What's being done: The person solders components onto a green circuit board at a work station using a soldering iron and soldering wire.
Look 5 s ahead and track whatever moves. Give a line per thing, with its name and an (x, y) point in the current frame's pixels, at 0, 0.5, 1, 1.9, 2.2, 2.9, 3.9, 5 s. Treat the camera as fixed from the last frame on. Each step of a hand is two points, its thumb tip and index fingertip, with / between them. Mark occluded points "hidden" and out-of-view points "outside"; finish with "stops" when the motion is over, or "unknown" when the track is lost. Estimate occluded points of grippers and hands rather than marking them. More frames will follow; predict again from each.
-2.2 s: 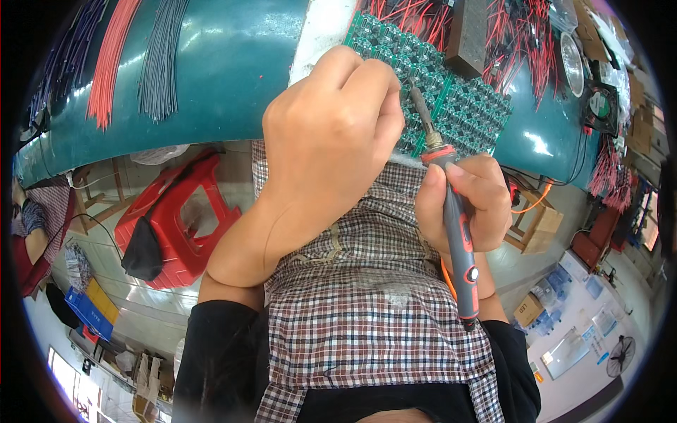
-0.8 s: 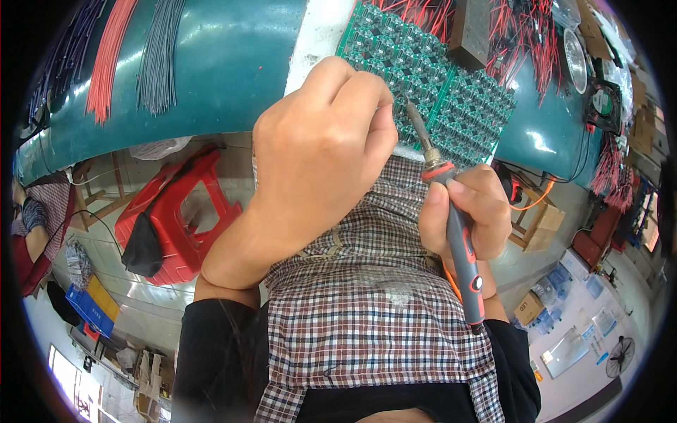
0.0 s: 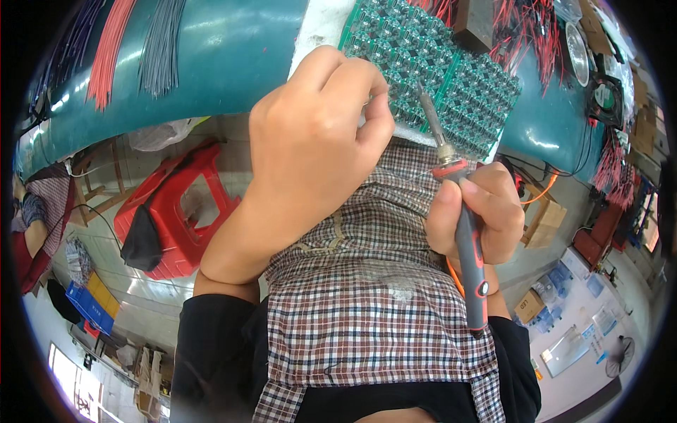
grey and red soldering iron: (462, 209) (448, 216) (440, 213) (446, 233) (439, 227) (426, 224) (416, 219) (405, 224)
thin silver solder wire: hidden (392, 102) (391, 102) (370, 120) (372, 118) (388, 117) (335, 110) (324, 97)
left hand: (367, 95)/(371, 93) (370, 106)/(372, 103) (369, 105)/(372, 101) (358, 118)/(358, 116) (367, 125)/(362, 124) (376, 122)/(370, 120) (335, 111)/(328, 109) (313, 106)/(310, 102)
right hand: (432, 180)/(466, 183) (420, 180)/(452, 185) (411, 180)/(443, 185) (421, 202)/(453, 207) (414, 193)/(443, 200) (398, 194)/(424, 200) (382, 188)/(417, 192) (373, 198)/(402, 200)

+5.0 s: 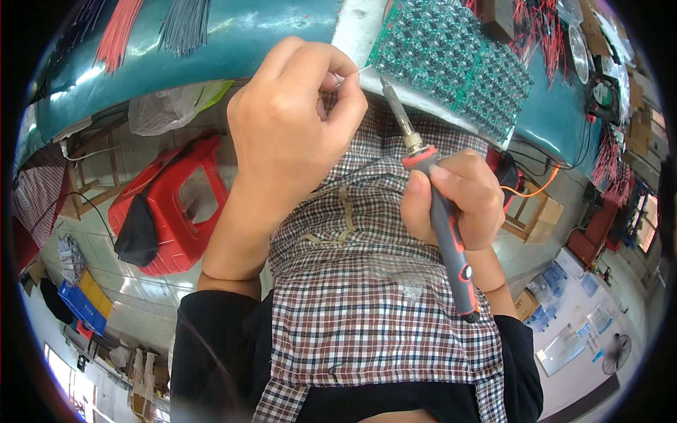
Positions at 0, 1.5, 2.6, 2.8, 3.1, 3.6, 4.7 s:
grey and red soldering iron: (437, 198) (446, 174) (464, 185) (460, 181) (447, 177) (466, 181) (451, 179)
thin silver solder wire: (355, 72) (368, 52) (390, 65) (388, 64) (391, 64) (384, 69) (408, 74)
left hand: (343, 80)/(342, 75) (355, 56)/(355, 47) (376, 67)/(373, 61) (374, 68)/(372, 62) (374, 69)/(372, 62) (370, 71)/(369, 66) (387, 77)/(386, 73)
right hand: (401, 174)/(437, 171) (409, 135)/(443, 139) (434, 151)/(469, 154) (429, 147)/(465, 148) (415, 144)/(450, 147) (430, 157)/(468, 156) (416, 151)/(452, 150)

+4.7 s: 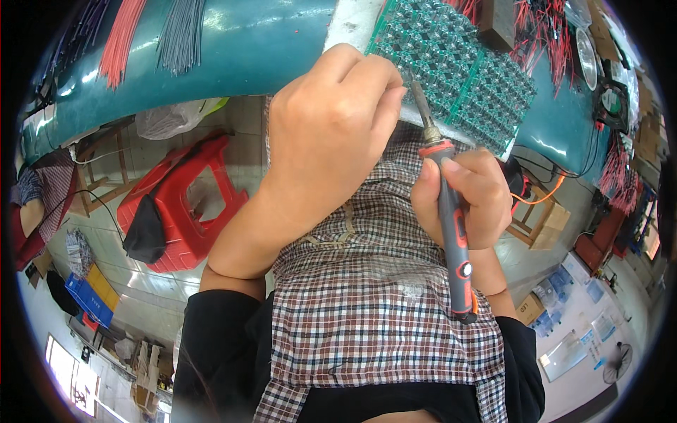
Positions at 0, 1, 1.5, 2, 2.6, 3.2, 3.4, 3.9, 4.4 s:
grey and red soldering iron: (446, 195) (468, 180) (462, 178) (471, 184) (446, 173) (460, 177) (451, 170) (433, 164) (466, 154)
thin silver solder wire: (406, 86) (413, 64) (418, 64) (389, 60) (400, 57) (368, 53) (371, 50) (381, 45) (379, 29)
left hand: (385, 88)/(384, 85) (392, 69)/(394, 63) (400, 69)/(399, 65) (372, 65)/(375, 58) (375, 64)/(378, 57) (357, 58)/(354, 53) (358, 57)/(353, 50) (358, 56)/(359, 49) (361, 35)/(360, 29)
right hand: (413, 164)/(448, 166) (435, 145)/(470, 149) (425, 145)/(462, 145) (436, 148)/(473, 152) (407, 141)/(444, 138) (419, 145)/(462, 145) (408, 136)/(448, 136) (392, 133)/(429, 125) (425, 112)/(463, 115)

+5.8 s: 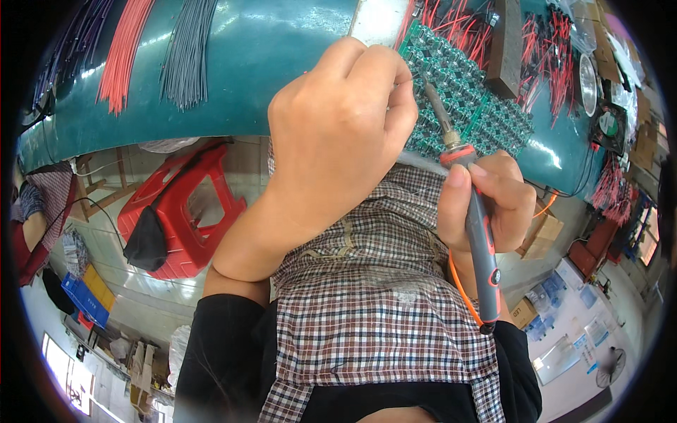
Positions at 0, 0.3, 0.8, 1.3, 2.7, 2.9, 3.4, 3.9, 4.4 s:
grey and red soldering iron: (474, 203) (461, 198) (458, 198) (483, 214) (500, 204) (487, 194) (470, 180) (483, 198) (469, 177)
thin silver solder wire: (414, 79) (416, 80) (402, 83) (426, 93) (411, 77) (413, 64) (415, 63) (383, 68) (389, 53)
left hand: (392, 85)/(395, 80) (392, 85)/(394, 80) (385, 85)/(387, 80) (406, 95)/(410, 93) (399, 80)/(404, 73) (399, 69)/(401, 63) (396, 67)/(400, 60) (385, 66)/(389, 58) (377, 55)/(379, 48)
right hand: (443, 164)/(478, 173) (427, 164)/(467, 170) (420, 165)/(459, 166) (453, 181)/(489, 187) (468, 165)/(507, 174) (454, 153)/(489, 164) (429, 144)/(471, 148) (438, 160)/(484, 157) (424, 140)/(469, 140)

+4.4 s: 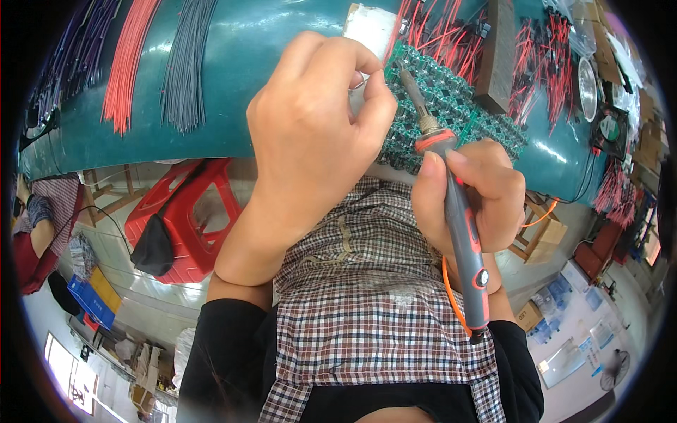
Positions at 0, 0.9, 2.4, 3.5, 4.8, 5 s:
grey and red soldering iron: (455, 195) (488, 207) (505, 183) (518, 193) (517, 199) (514, 193)
thin silver solder wire: (377, 73) (382, 87) (405, 80) (381, 95) (412, 95) (412, 94)
left hand: (366, 75)/(366, 69) (369, 87)/(371, 85) (382, 86)/(387, 79) (381, 92)/(382, 85) (397, 99)/(400, 95) (397, 99)/(399, 95)
right hand: (411, 158)/(454, 160) (450, 176)/(497, 183) (470, 146)/(503, 154) (480, 157)/(516, 164) (495, 161)/(515, 172) (495, 155)/(512, 168)

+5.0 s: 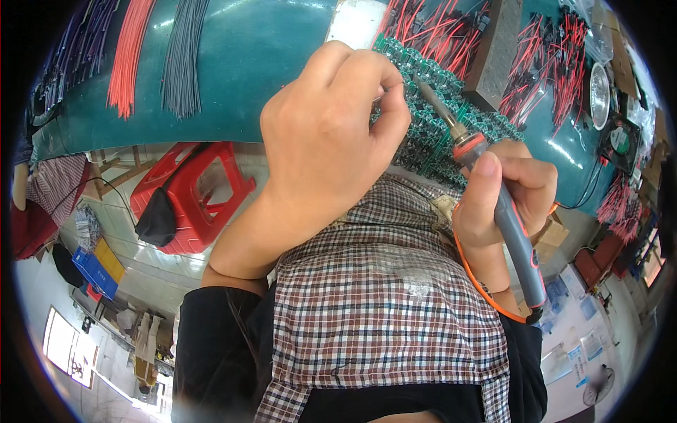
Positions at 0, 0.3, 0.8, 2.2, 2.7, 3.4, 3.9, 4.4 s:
grey and red soldering iron: (498, 195) (497, 192) (502, 192) (508, 200) (508, 198) (512, 204) (509, 200) (514, 211)
right hand: (482, 154)/(500, 168) (468, 152)/(499, 164) (476, 154)/(505, 166) (491, 161)/(512, 175) (485, 160)/(512, 173) (493, 167)/(514, 181) (486, 162)/(511, 174) (508, 180)/(518, 194)

